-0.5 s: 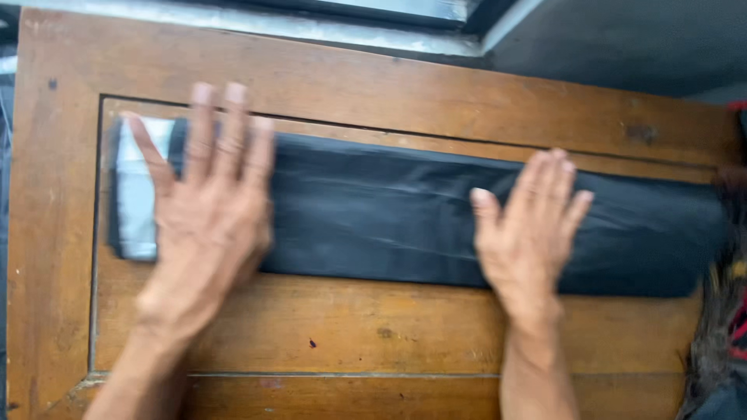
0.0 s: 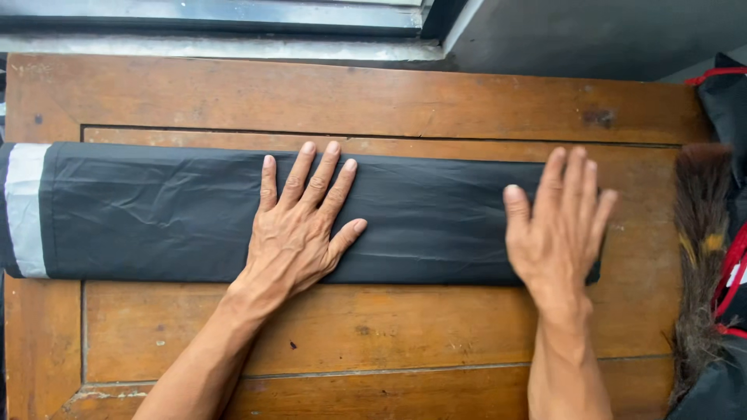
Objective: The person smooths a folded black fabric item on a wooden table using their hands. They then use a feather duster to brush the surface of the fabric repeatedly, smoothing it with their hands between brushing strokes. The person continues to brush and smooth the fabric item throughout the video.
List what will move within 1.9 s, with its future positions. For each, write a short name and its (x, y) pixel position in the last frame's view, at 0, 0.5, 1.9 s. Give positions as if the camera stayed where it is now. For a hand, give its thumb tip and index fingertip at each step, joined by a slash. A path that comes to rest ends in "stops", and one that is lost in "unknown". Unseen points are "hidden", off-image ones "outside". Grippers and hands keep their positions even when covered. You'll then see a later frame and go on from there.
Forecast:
folded black fabric with silver stripe: (306, 217) (306, 217) (381, 224)
left hand: (364, 223)/(354, 163) (466, 260)/(470, 194) (495, 204)/(500, 183)
right hand: (513, 191)/(563, 148) (586, 239)/(640, 218) (543, 298)/(665, 245)

